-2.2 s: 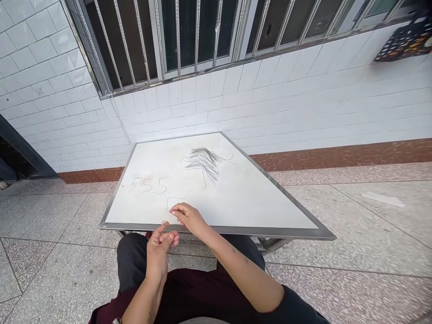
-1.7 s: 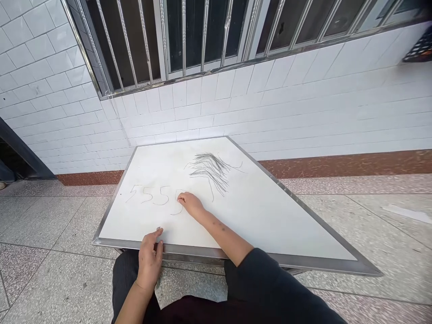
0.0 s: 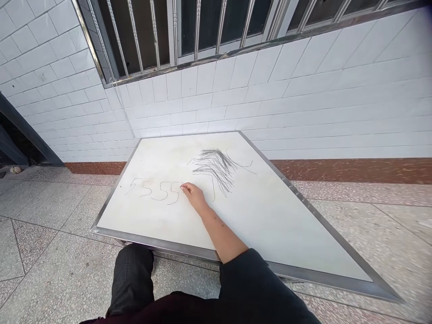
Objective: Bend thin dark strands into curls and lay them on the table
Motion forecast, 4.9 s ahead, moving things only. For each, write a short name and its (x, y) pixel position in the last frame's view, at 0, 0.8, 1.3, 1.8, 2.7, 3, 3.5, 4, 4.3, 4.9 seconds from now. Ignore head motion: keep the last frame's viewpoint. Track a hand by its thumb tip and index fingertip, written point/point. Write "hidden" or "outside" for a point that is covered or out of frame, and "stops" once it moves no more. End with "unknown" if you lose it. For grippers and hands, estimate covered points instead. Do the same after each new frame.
thin dark wire strand: (214, 187) (214, 187) (214, 187) (214, 187) (214, 187) (213, 183) (211, 200) (193, 256) (188, 241) (189, 247)
right hand: (183, 186)/(182, 188) (192, 218)/(191, 219) (192, 217)/(190, 218) (192, 217)/(190, 219) (193, 218)/(190, 222) (214, 190)/(215, 193) (210, 207)/(209, 208) (196, 269)/(198, 273) (196, 246)/(193, 239) (203, 244)/(197, 244)

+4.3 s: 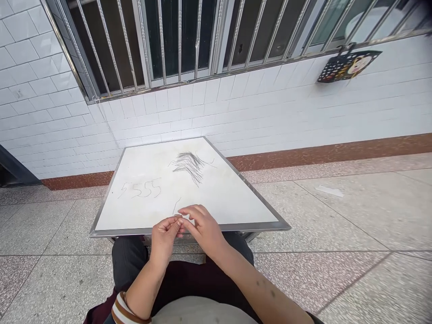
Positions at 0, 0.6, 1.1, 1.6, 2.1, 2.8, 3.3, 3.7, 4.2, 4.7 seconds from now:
thin dark wire strand: (176, 214) (177, 218) (188, 244) (199, 254) (198, 258) (197, 260) (198, 260) (188, 259) stops
left hand: (181, 219)/(184, 218) (181, 226)/(180, 219) (173, 226)/(172, 219) (173, 225)/(174, 221) (174, 225)/(170, 216) (173, 226)/(168, 217) (173, 225)/(168, 215) (172, 225)/(167, 214) (175, 227)/(170, 215) (174, 229)/(169, 214)
right hand: (181, 218)/(179, 215) (186, 216)/(182, 218) (182, 228)/(178, 227) (186, 227)/(183, 228) (183, 226)/(181, 229) (181, 228)/(178, 230) (181, 226)/(177, 228) stops

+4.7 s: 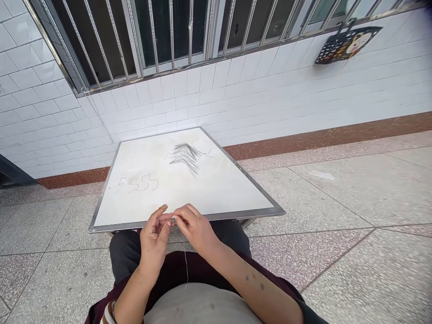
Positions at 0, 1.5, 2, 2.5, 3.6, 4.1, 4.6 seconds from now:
thin dark wire strand: (184, 248) (167, 225) (168, 230) (168, 231) (168, 228) (167, 229) (167, 226)
left hand: (171, 221)/(166, 207) (164, 217)/(159, 206) (166, 220)/(164, 211) (167, 223)/(168, 214) (167, 227)/(168, 210) (154, 234)/(171, 219) (131, 219)/(140, 202)
right hand: (178, 215)/(174, 219) (172, 224)/(169, 225) (172, 228)/(170, 232) (173, 232)/(168, 236) (176, 227)/(171, 228) (175, 231)/(170, 235) (179, 225)/(175, 227)

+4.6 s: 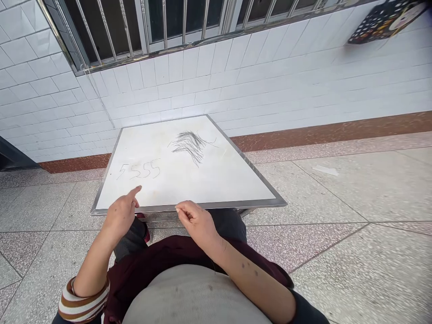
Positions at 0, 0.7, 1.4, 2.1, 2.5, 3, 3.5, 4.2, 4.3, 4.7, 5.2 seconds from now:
thin dark wire strand: (169, 211) (172, 209) (168, 209) (167, 215) (168, 219) (165, 215) (167, 217) (166, 219) (167, 220) (173, 221) (171, 221)
left hand: (133, 203)/(143, 187) (168, 206)/(173, 193) (163, 204)/(164, 190) (159, 202)/(161, 190) (157, 201)/(161, 191) (158, 202)/(161, 189) (168, 214)/(161, 202) (167, 214)/(158, 199) (168, 215)/(160, 199) (174, 216)/(166, 200) (174, 217)/(166, 199)
right hand: (181, 210)/(177, 213) (178, 213)/(173, 209) (175, 214)/(170, 212) (174, 220)/(170, 223) (172, 222)/(169, 222) (174, 220)/(171, 225) (173, 216)/(171, 222) (170, 219)/(169, 224) (171, 220)/(169, 226) (178, 220)/(174, 224) (178, 221)/(176, 226)

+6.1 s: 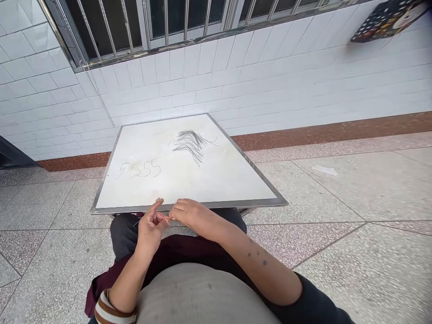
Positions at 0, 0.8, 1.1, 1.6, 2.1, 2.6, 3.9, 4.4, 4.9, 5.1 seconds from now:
thin dark wire strand: (168, 219) (167, 216) (166, 214) (166, 211) (161, 203) (164, 203) (163, 210) stops
left hand: (172, 219)/(166, 203) (171, 217)/(164, 201) (169, 215)/(164, 203) (169, 213)/(166, 202) (169, 211)/(167, 203) (169, 210)/(168, 203) (165, 209)/(164, 204) stops
right hand: (178, 215)/(173, 223) (174, 214)/(172, 217) (181, 212)/(169, 212) (173, 207)/(170, 211) (175, 206)/(173, 206) (174, 205)/(174, 208) (172, 211)/(171, 212) (175, 207)/(174, 211) (171, 213)/(172, 215) (172, 212)/(172, 216)

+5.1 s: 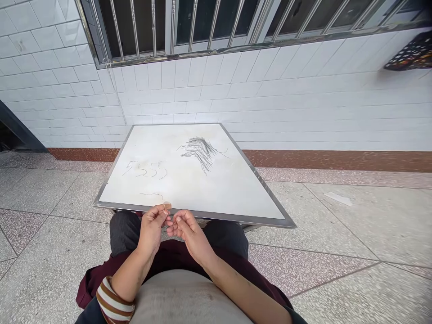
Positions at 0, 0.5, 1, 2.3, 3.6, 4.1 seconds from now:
thin dark wire strand: (167, 211) (170, 211) (175, 222) (188, 241) (184, 231) (186, 231)
left hand: (169, 210)/(169, 208) (173, 217)/(173, 215) (178, 225)/(180, 223) (186, 229)/(189, 240) (184, 232)/(190, 237) (182, 228)/(191, 230)
right hand: (177, 215)/(176, 219) (181, 210)/(173, 206) (177, 202)/(176, 204) (187, 220)/(177, 213) (186, 221)/(186, 218) (185, 213)/(187, 214)

